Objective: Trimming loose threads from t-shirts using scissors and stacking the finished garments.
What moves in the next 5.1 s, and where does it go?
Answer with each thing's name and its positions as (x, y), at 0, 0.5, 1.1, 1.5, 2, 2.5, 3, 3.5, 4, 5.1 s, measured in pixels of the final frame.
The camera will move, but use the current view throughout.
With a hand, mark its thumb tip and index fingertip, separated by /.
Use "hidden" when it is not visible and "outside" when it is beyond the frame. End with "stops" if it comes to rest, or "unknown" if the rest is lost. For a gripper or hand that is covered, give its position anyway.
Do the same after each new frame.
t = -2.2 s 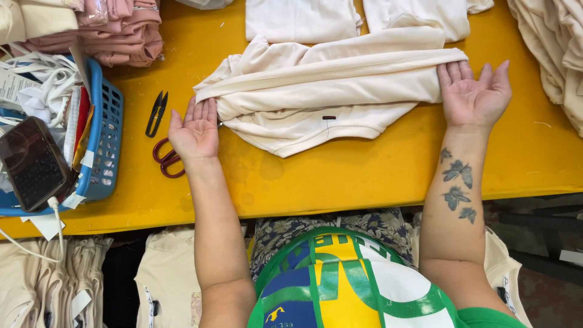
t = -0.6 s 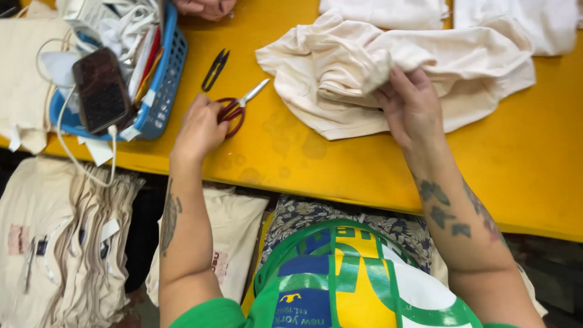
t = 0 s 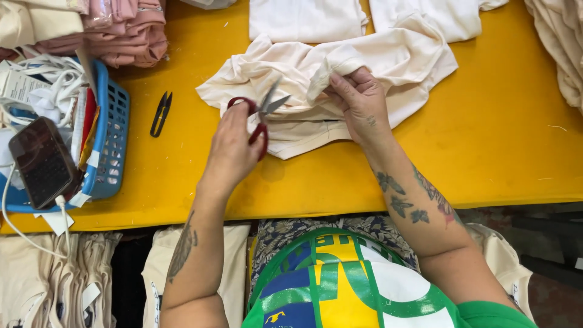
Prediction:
cream t-shirt: (323, 87) (327, 83) (327, 83) (327, 84) (325, 83) (326, 82) (325, 86) (342, 92) (341, 91) (338, 105)
red-handled scissors: (257, 117) (284, 104) (284, 110) (275, 103) (282, 110) (284, 113) (229, 116) (165, 145) stops
left hand: (259, 132)/(253, 110) (271, 127)/(275, 96) (269, 132)/(271, 117) (262, 128)/(264, 97) (267, 135)/(273, 105) (270, 138)/(276, 116) (226, 136)/(222, 115) (231, 98)/(226, 86) (237, 114)/(232, 106) (276, 156)/(278, 138)
right hand: (330, 78)/(334, 69) (323, 83)/(324, 74) (324, 84)/(326, 75) (324, 81)/(324, 70) (327, 79)/(328, 68) (327, 79)/(328, 68) (362, 84)/(364, 71) (477, 121)/(494, 110) unknown

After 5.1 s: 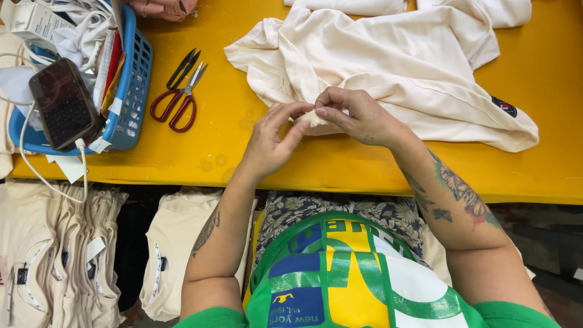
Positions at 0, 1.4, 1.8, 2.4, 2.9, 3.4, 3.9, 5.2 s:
cream t-shirt: (378, 77) (382, 71) (381, 72) (382, 73) (374, 72) (362, 76) (361, 75) (357, 76)
black thread snips: (183, 69) (297, 110) (298, 112) (294, 115) (213, 92) (346, 112) (333, 135) (378, 145)
left hand: (307, 123)/(312, 105) (298, 119)/(297, 91) (299, 121)/(297, 95) (297, 121)/(293, 99) (242, 99)/(230, 85) (345, 109)/(365, 90) (329, 132)/(337, 125) (378, 148)/(381, 136)
right hand: (318, 114)/(317, 116) (319, 98)/(319, 96) (319, 99)/(318, 96) (319, 98)/(318, 97) (355, 124)/(357, 110) (407, 169)/(433, 150) (445, 124)/(451, 120) (404, 134)/(395, 123)

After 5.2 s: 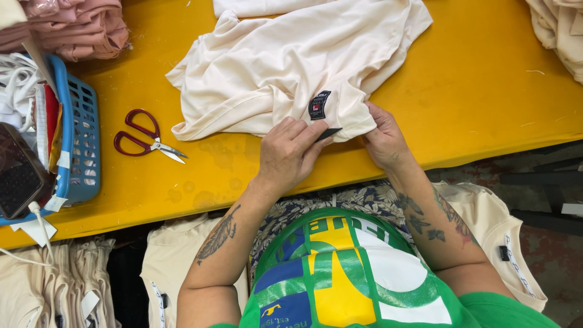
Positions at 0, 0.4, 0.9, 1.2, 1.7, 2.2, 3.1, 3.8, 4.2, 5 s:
cream t-shirt: (293, 71) (294, 72) (295, 72) (295, 71) (269, 91) (273, 92) (266, 95) stops
black thread snips: (326, 135) (327, 136) (336, 136) (313, 150) (126, 155) (335, 121) (319, 140) (327, 130) (322, 128) (328, 126)
left hand: (327, 137)/(328, 125) (330, 139)/(329, 127) (335, 140)/(331, 129) (320, 149)/(313, 135) (142, 138)/(170, 143) (342, 127)/(339, 116) (314, 131)/(317, 128) (331, 136)/(329, 111) (326, 134)/(325, 112) (332, 132)/(328, 109)
right hand: (356, 117)/(345, 108) (357, 119)/(347, 111) (350, 123)/(344, 117) (332, 145)/(322, 140) (374, 28)/(382, 25) (358, 145)/(375, 138) (388, 94)/(381, 90) (349, 127)/(382, 85) (352, 122)/(386, 80) (352, 120)/(387, 78)

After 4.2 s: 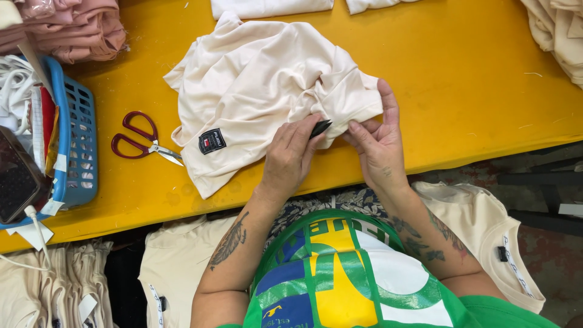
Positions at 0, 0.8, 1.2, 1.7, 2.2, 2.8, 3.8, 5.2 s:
black thread snips: (320, 128) (326, 127) (305, 139) (281, 128) (296, 121) (306, 133) (307, 134) (256, 130)
left hand: (324, 135)/(322, 113) (329, 132)/(326, 109) (315, 132)/(310, 115) (300, 118)/(306, 121) (305, 130)/(299, 95) (305, 141)/(307, 117) (303, 140)/(307, 122) (261, 104)/(262, 100)
right hand: (350, 123)/(383, 81) (350, 121)/(384, 79) (348, 121)/(356, 91) (346, 93)/(348, 106) (321, 118)/(320, 123) (316, 116)/(300, 87) (315, 117)/(298, 76) (368, 82)/(358, 83)

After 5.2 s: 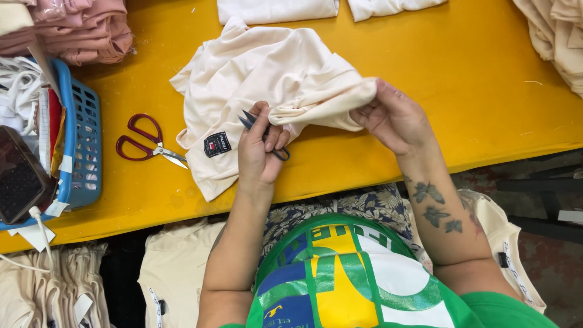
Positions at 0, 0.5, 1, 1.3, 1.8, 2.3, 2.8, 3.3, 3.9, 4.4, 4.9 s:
cream t-shirt: (266, 96) (270, 97) (321, 96) (326, 97) (328, 99) (333, 98) (339, 98) (337, 97) (337, 96) (334, 92) (335, 91)
black thread snips: (261, 133) (277, 136) (169, 71) (208, 76) (205, 108) (194, 111) (212, 57) (244, 140) (250, 122) (253, 106) (252, 105)
left hand: (267, 108)/(267, 104) (294, 122)/(290, 111) (183, 70)/(167, 64) (223, 71)/(220, 72) (232, 101)/(226, 101) (197, 82)/(195, 79) (235, 55)/(220, 35) (257, 118)/(253, 108) (253, 119)/(233, 88) (254, 109)/(242, 82) (255, 109)/(241, 84)
right hand: (372, 88)/(362, 88) (394, 61)/(377, 56) (342, 30)/(341, 16) (258, 68)/(256, 54) (298, 55)/(300, 60) (305, 55)/(296, 82) (282, 101)/(277, 102) (271, 102)/(268, 98) (273, 92)/(268, 89) (269, 99)/(265, 95) (269, 99)/(264, 95)

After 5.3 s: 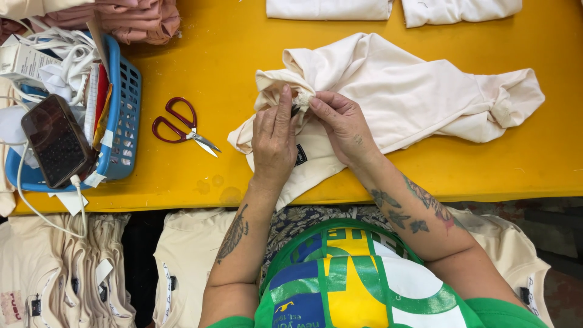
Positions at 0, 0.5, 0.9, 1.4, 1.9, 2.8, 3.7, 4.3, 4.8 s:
black thread snips: (295, 110) (296, 108) (299, 108) (298, 109) (299, 109) (302, 112) (266, 103) (312, 118) (311, 116)
left hand: (296, 114)/(288, 88) (298, 111)/(294, 85) (300, 112)/(294, 86) (301, 114)/(293, 86) (302, 113)/(297, 83) (304, 117)/(297, 85) (279, 104)/(254, 71) (317, 122)/(313, 95) (316, 121)/(313, 96)
right hand: (311, 102)/(306, 98) (312, 103)/(306, 100) (311, 105)/(306, 101) (312, 105)/(306, 101) (312, 102)/(306, 98) (317, 103)/(309, 100) (334, 91)/(327, 88) (332, 95)/(326, 93) (326, 101)/(325, 93)

